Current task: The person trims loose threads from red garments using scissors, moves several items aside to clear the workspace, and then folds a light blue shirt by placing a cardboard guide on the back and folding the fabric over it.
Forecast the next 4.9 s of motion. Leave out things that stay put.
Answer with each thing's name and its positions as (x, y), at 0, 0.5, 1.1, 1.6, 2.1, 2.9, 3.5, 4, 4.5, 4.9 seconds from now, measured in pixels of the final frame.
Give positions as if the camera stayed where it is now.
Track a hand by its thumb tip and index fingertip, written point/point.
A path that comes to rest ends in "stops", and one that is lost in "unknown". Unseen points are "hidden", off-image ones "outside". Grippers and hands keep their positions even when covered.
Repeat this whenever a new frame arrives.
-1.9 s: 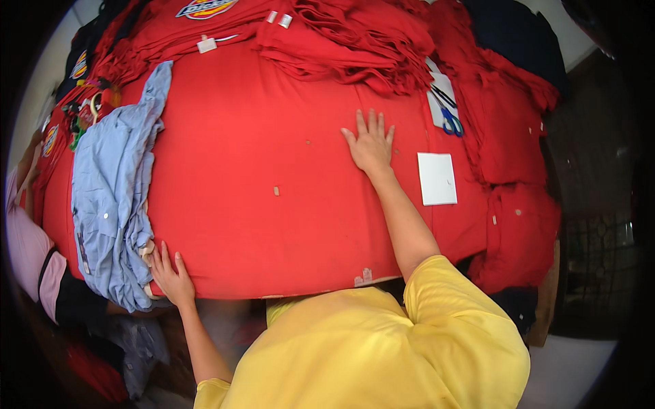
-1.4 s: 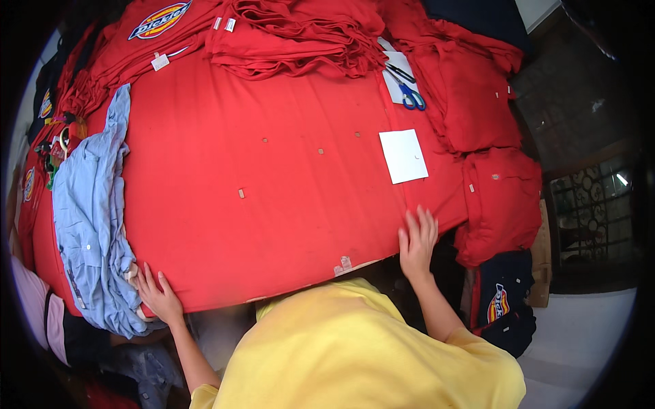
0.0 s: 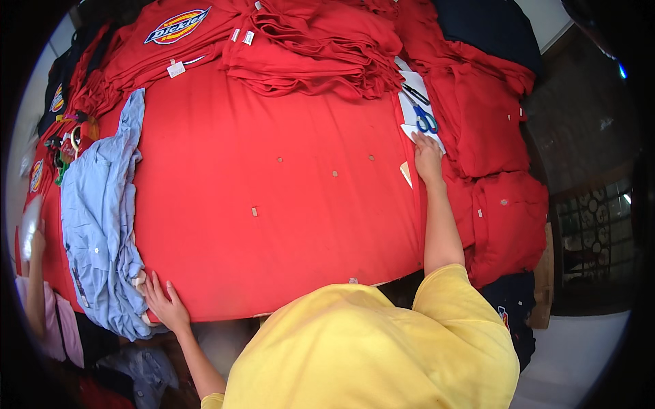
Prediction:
right hand: (417, 146)/(413, 133) (383, 150)/(402, 137) (449, 246)/(468, 241) (436, 208)/(455, 201) (377, 172)/(394, 143) (308, 183)/(307, 140) (270, 317)/(236, 291) (254, 331)/(227, 306) (299, 138)/(319, 108) (363, 219)/(379, 198)

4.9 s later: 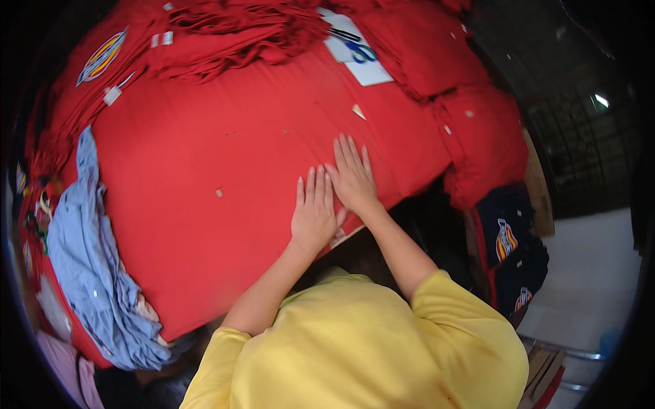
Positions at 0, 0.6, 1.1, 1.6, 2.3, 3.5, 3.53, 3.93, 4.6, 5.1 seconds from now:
light blue shirt: (90, 271) (90, 271) (90, 271) (90, 271) (90, 271) (96, 276) (96, 279) (112, 266) hidden (148, 319)
left hand: (347, 210)/(327, 174) (390, 124)/(382, 95) (379, 224)/(381, 193) (178, 244)/(150, 241) (177, 360)/(173, 341) (158, 255)/(164, 249) (170, 255)/(175, 249) (76, 239)/(74, 253) unknown
right hand: (330, 168)/(340, 142) (392, 113)/(400, 97) (382, 265)/(384, 256) (233, 140)/(229, 110) (235, 343)/(221, 344) (187, 175)/(184, 173) (181, 174)/(180, 170) (141, 221)/(134, 210) (174, 120)/(145, 75) (192, 134)/(190, 140)

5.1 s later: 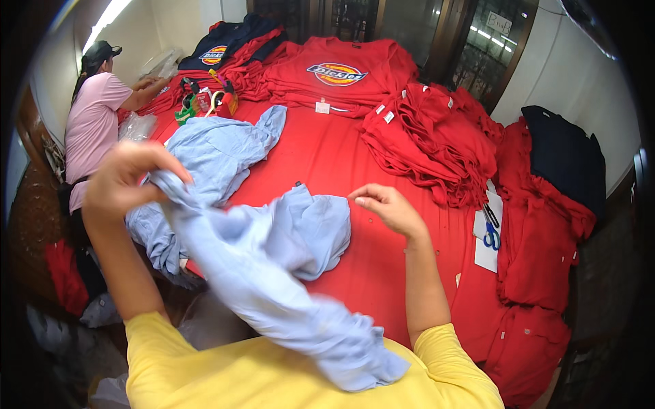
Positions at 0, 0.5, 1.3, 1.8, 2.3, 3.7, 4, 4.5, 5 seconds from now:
light blue shirt: (271, 261) (243, 257) (265, 147) (316, 191) (316, 222) (319, 232) (308, 225) (301, 219) (295, 214)
left hand: (159, 193)/(173, 182) (143, 240)/(162, 226) (130, 66)/(136, 55) (190, 175)/(196, 168) (216, 245)/(214, 241) (269, 183)/(261, 183) (257, 177)/(252, 173) (290, 186)/(277, 162) (242, 182)/(246, 173)
right hand: (358, 200)/(351, 201) (310, 201)/(298, 195) (535, 125)/(535, 126) (478, 252)/(479, 247) (449, 281)/(450, 276) (396, 199)/(393, 193) (310, 172)/(313, 157) (291, 163)/(305, 143) (328, 153)/(329, 145)

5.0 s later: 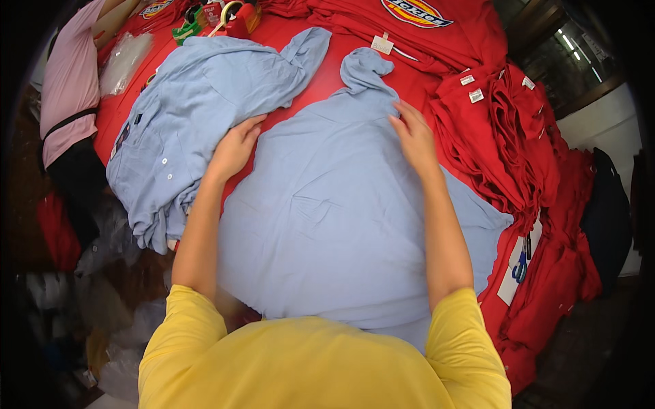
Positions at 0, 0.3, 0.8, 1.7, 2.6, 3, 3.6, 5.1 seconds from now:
light blue shirt: (338, 220) (359, 234) (389, 267) (355, 250) (342, 234) (359, 232) (363, 227) (384, 255)
stack of white cardboard sheets: hidden hidden hidden outside (341, 73) (410, 80) (515, 118) (515, 128)
left hand: (263, 133)/(270, 119) (268, 147)/(272, 127) (217, 238)/(206, 229) (231, 207)/(232, 188) (271, 145)/(275, 137) (269, 149)/(276, 147) (262, 153)/(271, 147) (293, 230)/(287, 195)
right hand: (393, 118)/(395, 106) (464, 273)/(472, 261) (426, 349)/(437, 348) (436, 303)/(449, 292) (367, 86)/(370, 79) (440, 109)/(446, 98) (526, 150)/(530, 156) (310, 287)/(295, 262)

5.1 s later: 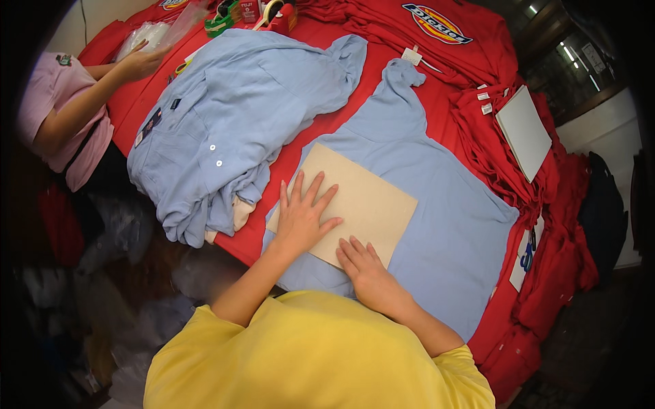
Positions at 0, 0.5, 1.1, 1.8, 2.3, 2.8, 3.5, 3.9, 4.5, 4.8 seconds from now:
light blue shirt: (425, 240) (405, 241) (408, 239) (411, 267) (394, 261) (391, 266) (393, 264) (387, 264) (399, 248) (412, 248)
tan cardboard folding guide: (343, 210) (347, 209) (300, 153) stops
left hand: (339, 221)/(335, 188) (339, 220)/(332, 186) (310, 209)/(330, 191) (310, 211)/(330, 199) (304, 213)/(330, 202) (313, 223)/(322, 212) (314, 224)/(327, 199) (329, 174)/(328, 183) (315, 205)/(312, 185) (317, 177)/(315, 168)
right hand: (357, 274)/(343, 250) (376, 133)/(377, 126) (358, 266)/(344, 250) (491, 296)/(489, 292) (478, 258)/(495, 251) (410, 314)/(405, 294) (451, 260)/(464, 253) (312, 311)/(308, 303) (412, 333)/(423, 330) (500, 296)/(500, 293)

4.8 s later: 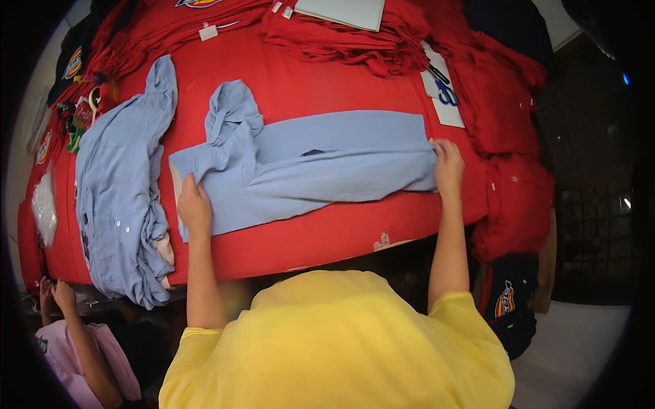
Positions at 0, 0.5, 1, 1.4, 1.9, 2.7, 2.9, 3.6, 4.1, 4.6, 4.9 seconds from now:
light blue shirt: (307, 169) (299, 170) (295, 170) (290, 170) (266, 170) (276, 170) (282, 169) (285, 171) (290, 170) (267, 170) (253, 174)
left hand: (197, 181)/(192, 176) (182, 177)/(176, 181) (184, 178)/(176, 181) (185, 176)/(178, 178) (194, 178)/(187, 176) (182, 191)/(186, 187) (196, 184)/(196, 167) (271, 184)/(271, 162) (302, 200)/(298, 168) (284, 191)/(285, 172) (263, 178)/(264, 167)
right hand: (438, 144)/(437, 142) (395, 155)/(396, 147) (345, 154)/(347, 150) (357, 130)/(359, 133) (233, 97)/(212, 92) (335, 188)/(320, 177) (318, 169)/(312, 159) (310, 141)/(315, 139) (408, 158)/(427, 150) (336, 163)/(348, 140) (315, 176)/(320, 162)

